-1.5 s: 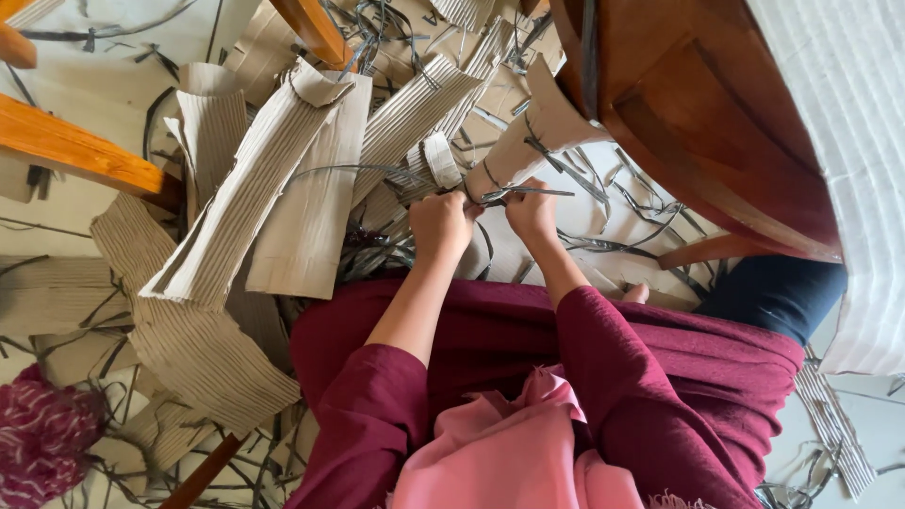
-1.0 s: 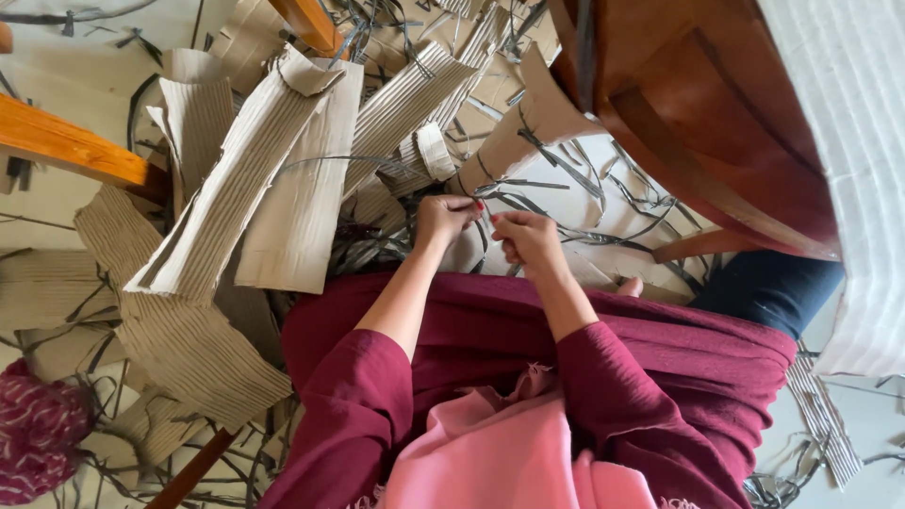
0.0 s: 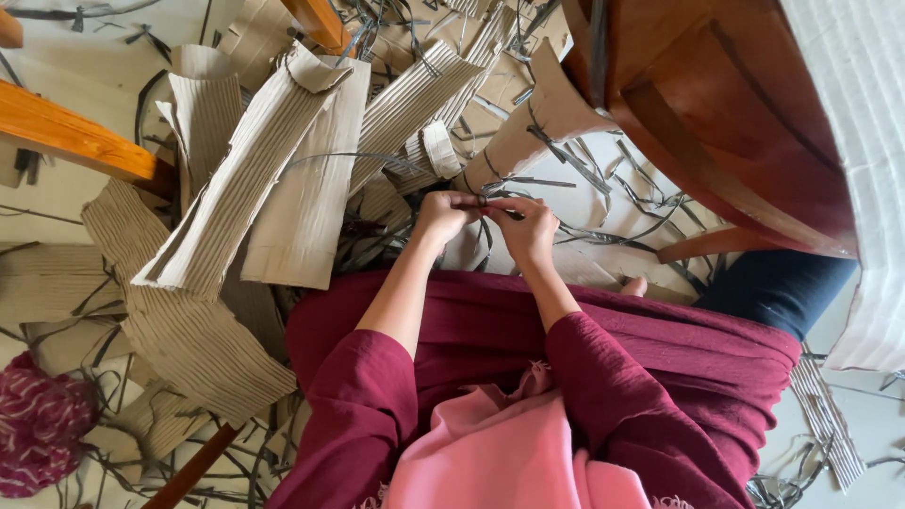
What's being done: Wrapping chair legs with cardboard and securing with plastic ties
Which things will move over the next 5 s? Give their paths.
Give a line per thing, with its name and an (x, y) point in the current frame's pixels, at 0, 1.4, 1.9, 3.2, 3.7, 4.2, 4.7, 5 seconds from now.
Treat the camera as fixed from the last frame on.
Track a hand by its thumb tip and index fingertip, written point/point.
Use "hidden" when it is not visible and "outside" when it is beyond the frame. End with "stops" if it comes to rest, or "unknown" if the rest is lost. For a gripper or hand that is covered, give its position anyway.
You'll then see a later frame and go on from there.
left hand: (486, 212)/(480, 200) (473, 238)/(481, 235) (491, 201)/(483, 205) (494, 204)/(488, 204) (482, 208)/(483, 202) (486, 204)/(479, 198) stops
right hand: (490, 210)/(492, 199) (478, 205)/(475, 211) (487, 218)/(481, 226) (527, 187)/(509, 193) (490, 204)/(491, 197) (491, 202)/(494, 197) (477, 211)/(483, 212) (477, 218)/(486, 210)

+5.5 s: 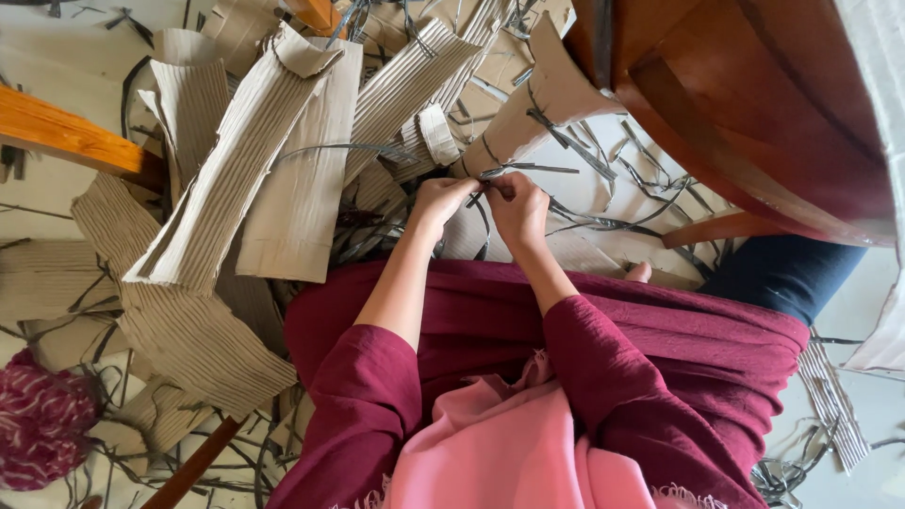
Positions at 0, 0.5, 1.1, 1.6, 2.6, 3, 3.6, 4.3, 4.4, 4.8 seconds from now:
left hand: (480, 186)/(476, 191) (474, 194)/(472, 192) (474, 197)/(473, 187) (483, 195)/(478, 182) (467, 187)/(461, 185) (463, 187)/(457, 184) (487, 245)/(479, 225) (465, 280)/(466, 260) (448, 272)/(444, 253) (405, 256)/(393, 234)
right hand: (491, 191)/(492, 184) (485, 189)/(487, 185) (487, 192)/(494, 187) (485, 194)/(491, 187) (509, 186)/(511, 177) (508, 181)/(510, 175) (532, 281)/(526, 271) (505, 279)/(495, 271) (485, 271)/(479, 262) (421, 211)/(410, 198)

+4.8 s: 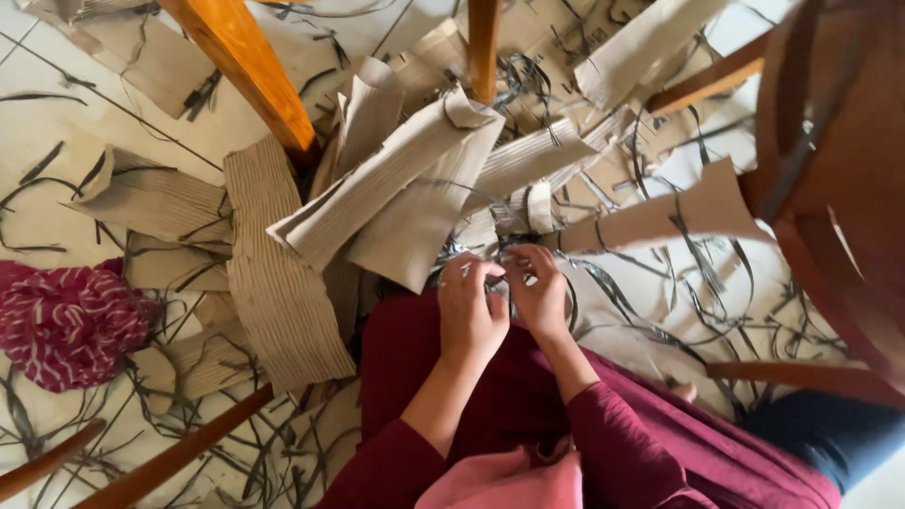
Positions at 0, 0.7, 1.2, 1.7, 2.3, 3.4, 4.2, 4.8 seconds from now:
corrugated cardboard strip with curled end: (375, 180) (381, 170) (424, 206) (587, 220) (555, 270) (587, 292) stops
flat cardboard strip: (427, 209) (441, 168) (451, 232) (554, 233) (545, 304) (501, 265) stops
long black plastic tie: hidden hidden hidden hidden hidden (520, 258) (458, 313) (506, 279)
left hand: (495, 296)/(498, 274) (482, 260)/(489, 275) (495, 310)/(511, 334) (525, 348)/(539, 366) (558, 377)/(555, 408) (551, 356)/(554, 386) (543, 393)/(545, 415) (547, 365)/(553, 401)
right hand: (514, 264)/(510, 250) (408, 259)/(361, 187) (683, 144)/(714, 48) (568, 245)/(588, 250) (533, 247)/(559, 225) (544, 246)/(537, 260) (505, 322)/(467, 303) (518, 298)/(519, 272)

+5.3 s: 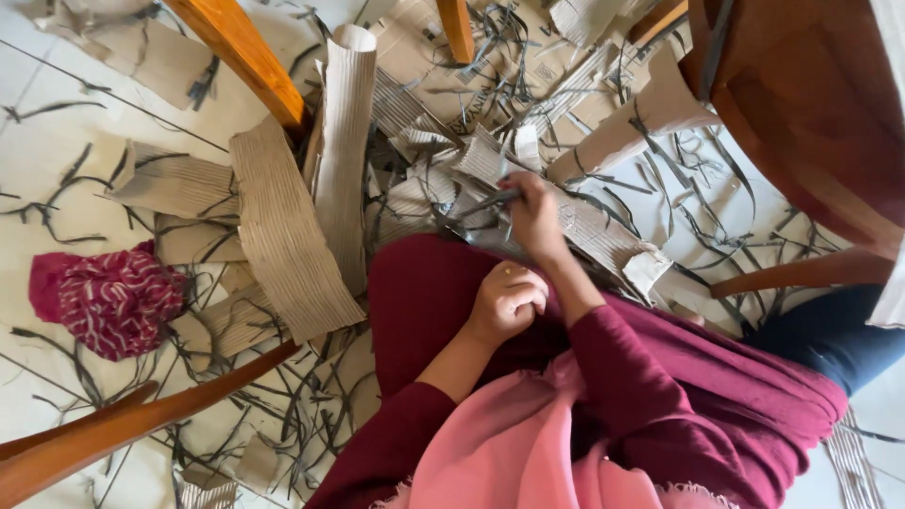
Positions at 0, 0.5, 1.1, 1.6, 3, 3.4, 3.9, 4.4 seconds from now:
long black plastic tie: (484, 205) (504, 209) (556, 235) (564, 230) (486, 283) (383, 321) (501, 301) (568, 264)
left hand: (531, 281)/(540, 314) (538, 285)/(546, 315) (555, 266)/(534, 228) (549, 260)/(550, 244) (439, 312)/(440, 310) (382, 370)/(380, 361) (537, 299)/(551, 288) (590, 272)/(577, 263)
right hand: (514, 194)/(502, 183) (522, 238)/(520, 232) (559, 207)/(550, 220) (573, 219)/(560, 221) (526, 236)/(523, 250) (395, 315)/(406, 338) (539, 325)/(545, 326) (673, 274)/(677, 272)

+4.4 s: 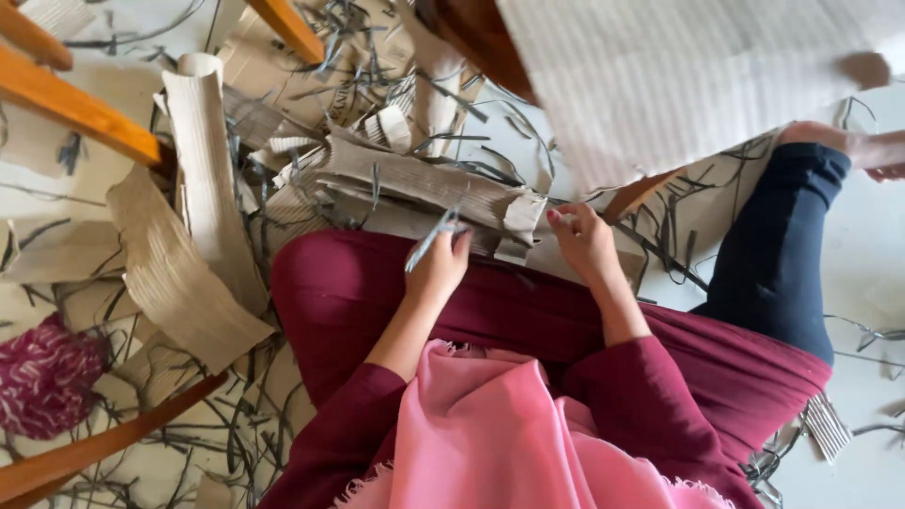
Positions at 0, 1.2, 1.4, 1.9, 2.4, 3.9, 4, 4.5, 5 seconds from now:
corrugated cardboard strip with curled end: (431, 187) (526, 211) (573, 226) (732, 206) (707, 160) (573, 195) (573, 195) (588, 211) (573, 191)
long black plastic tie: (452, 230) hidden hidden (720, 186) (738, 146) (618, 197) (626, 186) (649, 179) (699, 211)
left hand: (471, 233)/(460, 228) (511, 217)/(516, 209) (539, 220)/(543, 228) (677, 207)/(671, 195) (670, 135)/(645, 131) (543, 174)/(548, 144) (541, 172)/(545, 144) (585, 234)/(538, 162) (580, 201)/(533, 162)
right hand: (551, 214)/(561, 213) (540, 225)/(558, 199) (559, 223)/(573, 195) (740, 205)/(748, 203) (723, 156)/(751, 145) (561, 214)/(577, 174) (624, 187)/(604, 163) (681, 187)/(640, 198) (762, 271)/(710, 280)

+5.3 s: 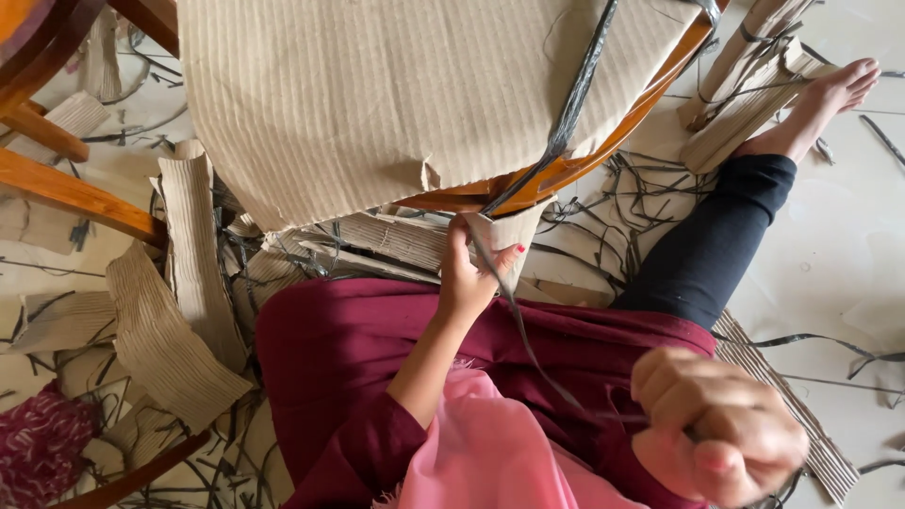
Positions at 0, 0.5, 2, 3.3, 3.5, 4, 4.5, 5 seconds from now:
long black plastic tie: (530, 346) (596, 344) (479, 245) (472, 241) (464, 233) (480, 251) (501, 259) (499, 285)
left hand: (515, 250)/(473, 210) (508, 272)/(456, 212) (480, 253)/(480, 242) (464, 245)/(483, 255) (458, 239)/(473, 254) (468, 262)/(470, 281) (494, 249)/(502, 251) (514, 254)/(532, 257)
right hand: (716, 455)/(702, 456) (626, 301)/(636, 348) (551, 182)/(547, 191) (509, 247)/(497, 262) (491, 271)/(479, 282) (484, 258)/(480, 276) (503, 293)/(506, 320) (498, 311)/(501, 309)

